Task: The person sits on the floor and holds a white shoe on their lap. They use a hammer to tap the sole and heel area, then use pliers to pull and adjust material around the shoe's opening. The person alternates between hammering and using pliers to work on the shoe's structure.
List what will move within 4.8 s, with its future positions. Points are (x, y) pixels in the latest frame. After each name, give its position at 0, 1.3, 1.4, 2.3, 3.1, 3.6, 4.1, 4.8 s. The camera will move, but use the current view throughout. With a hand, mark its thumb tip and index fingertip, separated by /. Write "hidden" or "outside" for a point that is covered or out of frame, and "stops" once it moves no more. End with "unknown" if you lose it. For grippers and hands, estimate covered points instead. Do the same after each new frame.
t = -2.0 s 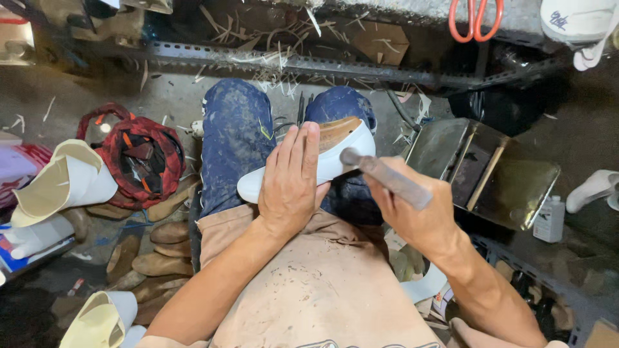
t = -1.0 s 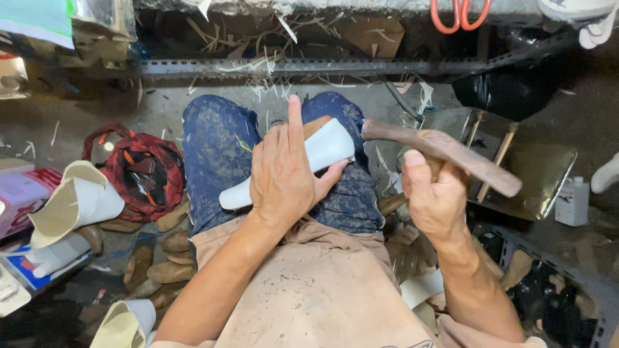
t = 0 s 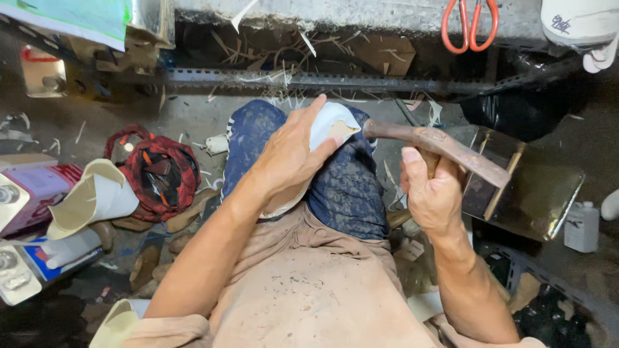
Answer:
white shoe on a wooden last: (311, 155) (167, 218) (155, 211) (167, 183) (301, 261) (303, 274) (253, 214) (249, 221)
wooden-handled cobbler's hammer: (435, 151) outside stops
dark metal pincer pliers: (313, 123) (313, 123) (313, 123) (315, 145) (401, 185) (452, 199) (349, 221) (314, 218)
left hand: (339, 143)/(324, 99) (126, 218)/(152, 195) (118, 219)/(151, 195) (130, 189)/(178, 161) (322, 279)/(295, 235) (334, 292)/(255, 290) (238, 208)/(220, 173) (243, 239)/(251, 200)
right hand: (417, 151)/(410, 173) (317, 139)/(323, 140) (321, 141)/(326, 141) (318, 143)/(317, 134) (403, 189)/(392, 177) (439, 204)/(455, 185) (341, 236)/(344, 256) (359, 231)/(353, 218)

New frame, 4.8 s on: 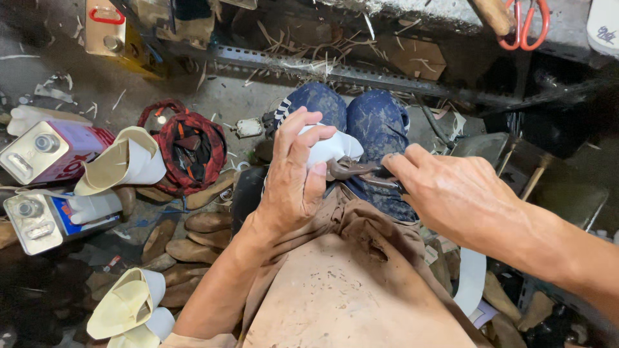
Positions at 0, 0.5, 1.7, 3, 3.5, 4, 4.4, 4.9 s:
white shoe on a wooden last: (327, 150) (314, 148) (316, 149) (323, 148) (315, 150) stops
dark metal pincer pliers: (366, 173) (355, 180) (344, 178) (355, 171) (346, 187) (347, 179) (346, 194) (343, 183)
left hand: (320, 164)/(330, 132) (313, 159)/(321, 132) (306, 160)/(310, 136) (314, 164)/(321, 140) (311, 165)/(315, 144) (307, 167)/(309, 142) (313, 169)/(313, 143) (305, 167)/(303, 142)
right hand: (409, 187)/(404, 175) (396, 194)/(386, 191) (361, 194)/(343, 168) (378, 189)/(353, 171) (387, 205)/(362, 177) (375, 187)/(358, 168) (378, 211)/(359, 186) (354, 198)/(355, 194)

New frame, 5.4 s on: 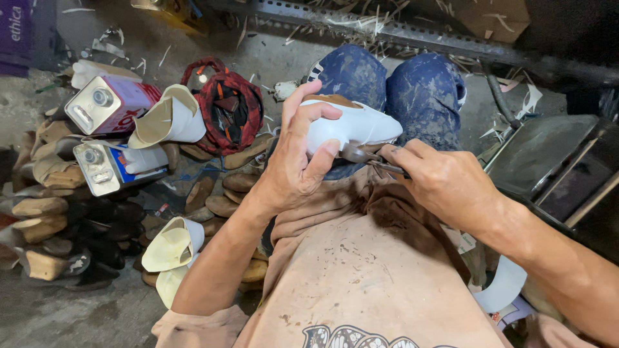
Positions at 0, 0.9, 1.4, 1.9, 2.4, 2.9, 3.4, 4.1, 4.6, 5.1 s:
white shoe on a wooden last: (348, 126) (348, 109) (349, 107) (349, 101) (351, 110) (354, 112) (343, 112) (411, 109) (405, 103) (400, 105)
wooden-handled cobbler's hammer: outside outside outside hidden hidden hidden hidden outside (484, 111) (422, 85)
dark metal pincer pliers: (375, 160) (367, 156) (362, 159) (363, 156) (351, 169) (349, 168) (358, 175) (428, 211) stops
left hand: (332, 143)/(335, 114) (324, 135)/(317, 103) (318, 126)/(312, 94) (325, 125)/(318, 92) (329, 140)/(319, 103) (325, 136)/(314, 100) (321, 134)/(307, 95) (361, 99)/(358, 76) (329, 96)/(373, 77) (315, 98)/(367, 79)
right hand: (405, 174)/(384, 152) (378, 167)/(378, 175) (370, 175)/(364, 165) (377, 174)/(376, 158) (353, 191)/(356, 178) (352, 184)/(340, 168) (370, 186)/(377, 184) outside (460, 133)/(433, 151) (446, 108)/(431, 99)

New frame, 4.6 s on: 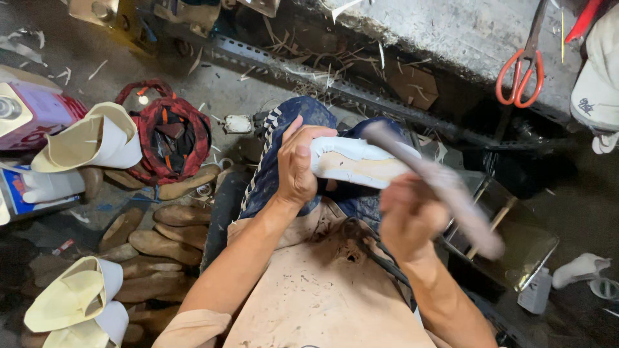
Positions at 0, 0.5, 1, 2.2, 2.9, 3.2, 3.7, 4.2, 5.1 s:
white shoe on a wooden last: (363, 162) (358, 163) (359, 163) (361, 166) (331, 185) (344, 179) (346, 179) (337, 180) (325, 185)
wooden-handled cobbler's hammer: (433, 186) (431, 171) (363, 174) (353, 164) (438, 184) (453, 199) (400, 195) (407, 179) (423, 177)
left hand: (300, 150)/(335, 136) (286, 150)/(329, 136) (294, 150)/(331, 139) (291, 145)/(326, 141) (361, 169)/(358, 149) (369, 177)/(361, 149) (363, 183)/(362, 152) (364, 182)/(358, 151) (349, 188)/(344, 156)
right hand: (404, 190)/(383, 203) (398, 173)/(387, 164) (345, 180)/(350, 183) (338, 165)/(340, 169) (419, 183)/(416, 199) (420, 198)/(418, 215) (382, 193)/(387, 179) (387, 188)/(397, 174) (392, 173)/(397, 197)

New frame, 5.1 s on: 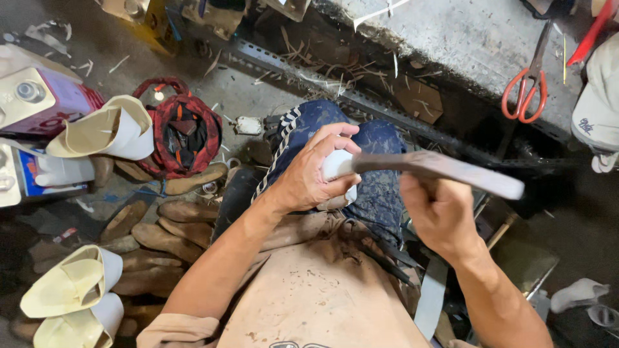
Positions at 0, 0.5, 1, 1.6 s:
white shoe on a wooden last: (338, 177) (335, 176) (322, 173) (316, 173)
wooden-handled cobbler's hammer: (433, 171) (419, 176) (392, 190) (354, 175)
left hand: (360, 181)/(358, 150) (348, 182)/(347, 147) (314, 185)/(315, 150) (307, 182)/(311, 153)
right hand: (404, 167)/(406, 191) (401, 176)/(390, 204) (369, 187)/(367, 209) (341, 183)/(338, 172)

